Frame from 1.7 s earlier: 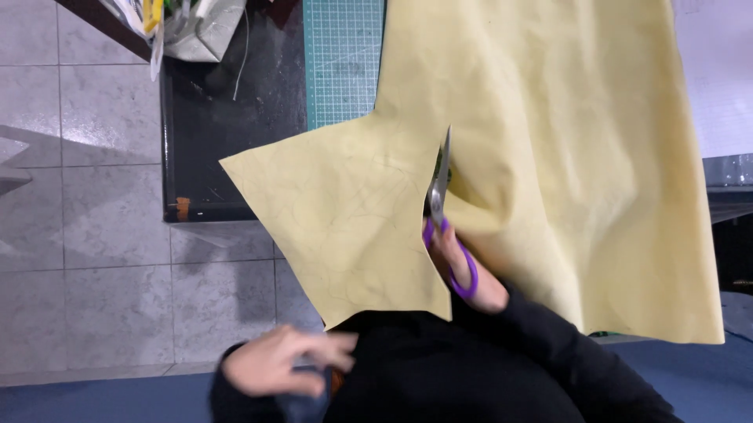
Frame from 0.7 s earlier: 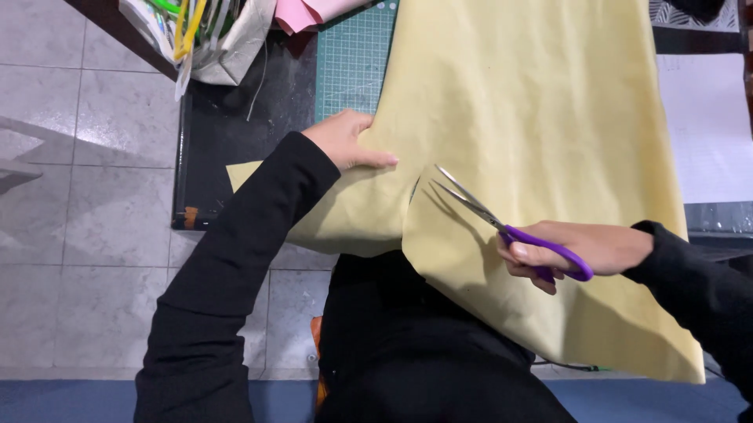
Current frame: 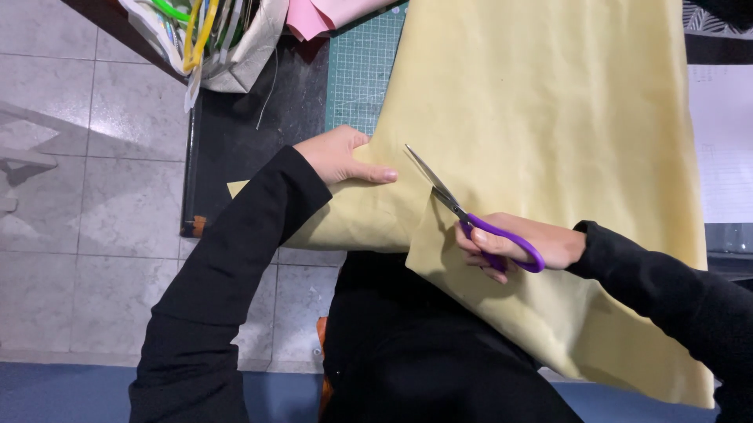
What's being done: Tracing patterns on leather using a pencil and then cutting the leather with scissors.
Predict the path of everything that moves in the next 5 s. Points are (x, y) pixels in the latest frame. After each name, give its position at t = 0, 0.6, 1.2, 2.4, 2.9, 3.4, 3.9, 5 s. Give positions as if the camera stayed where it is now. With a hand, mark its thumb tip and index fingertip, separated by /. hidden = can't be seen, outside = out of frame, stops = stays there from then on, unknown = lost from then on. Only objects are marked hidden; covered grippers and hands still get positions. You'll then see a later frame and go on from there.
purple-handled scissors: (466, 219) (458, 211) (445, 198) (444, 177) (443, 172) (460, 166) (469, 155) (471, 143)
large yellow leather sheet: (553, 176) (556, 176) (561, 174) (557, 171) (549, 164) (523, 177) stops
small yellow leather piece: (353, 214) (358, 212) (366, 210) (369, 211) (364, 214) (353, 217) (342, 221) (334, 225)
left hand: (396, 178)/(381, 170) (395, 161)/(382, 165) (392, 145)/(385, 153) (393, 155)/(386, 164) (393, 161)/(380, 173) (381, 174)/(344, 100) (373, 190)/(399, 102) (352, 203)/(329, 90)
right hand: (471, 228)/(489, 255) (458, 223)/(474, 251) (443, 205)/(454, 241) (446, 185)/(459, 219) (447, 184)/(468, 210) (472, 203)/(489, 206) (495, 190)/(500, 187) (506, 189)/(518, 163)

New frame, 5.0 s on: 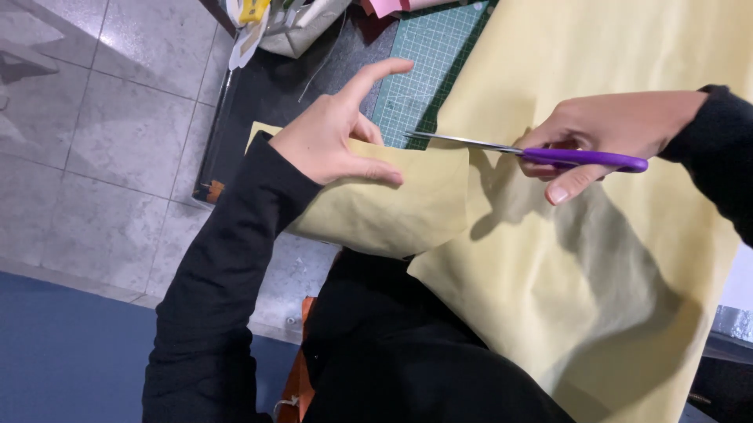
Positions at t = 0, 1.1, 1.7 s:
purple-handled scissors: (526, 153) (519, 147) (480, 139)
small yellow leather piece: (371, 206) (329, 171) (316, 165)
left hand: (396, 188)/(405, 63) (391, 193)/(428, 181) (396, 168)/(394, 149)
right hand: (552, 208)/(568, 185) (551, 196)/(554, 187) (508, 187)/(514, 175)

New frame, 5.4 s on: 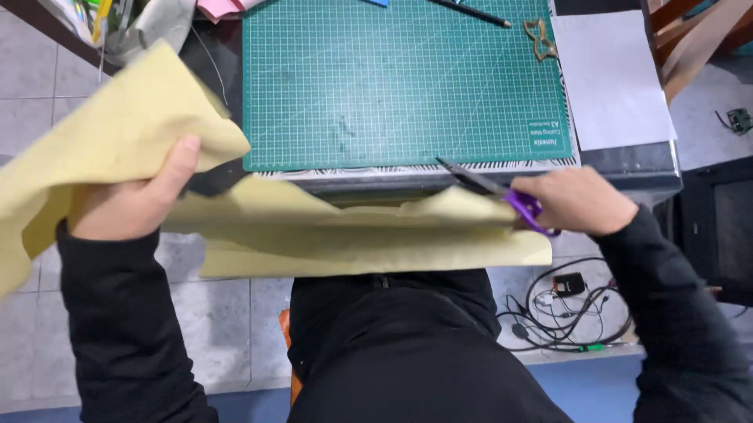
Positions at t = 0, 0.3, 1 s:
purple-handled scissors: (508, 195) (550, 164) (464, 165)
large yellow leather sheet: (371, 235) (404, 258) (404, 258)
small yellow leather piece: (112, 129) (287, 111) (362, 164)
left hand: (192, 147)/(176, 129) (332, 164)/(373, 187) (315, 196)/(269, 207)
right hand: (518, 221)/(530, 198) (527, 197)/(530, 190) (430, 191)/(454, 174)

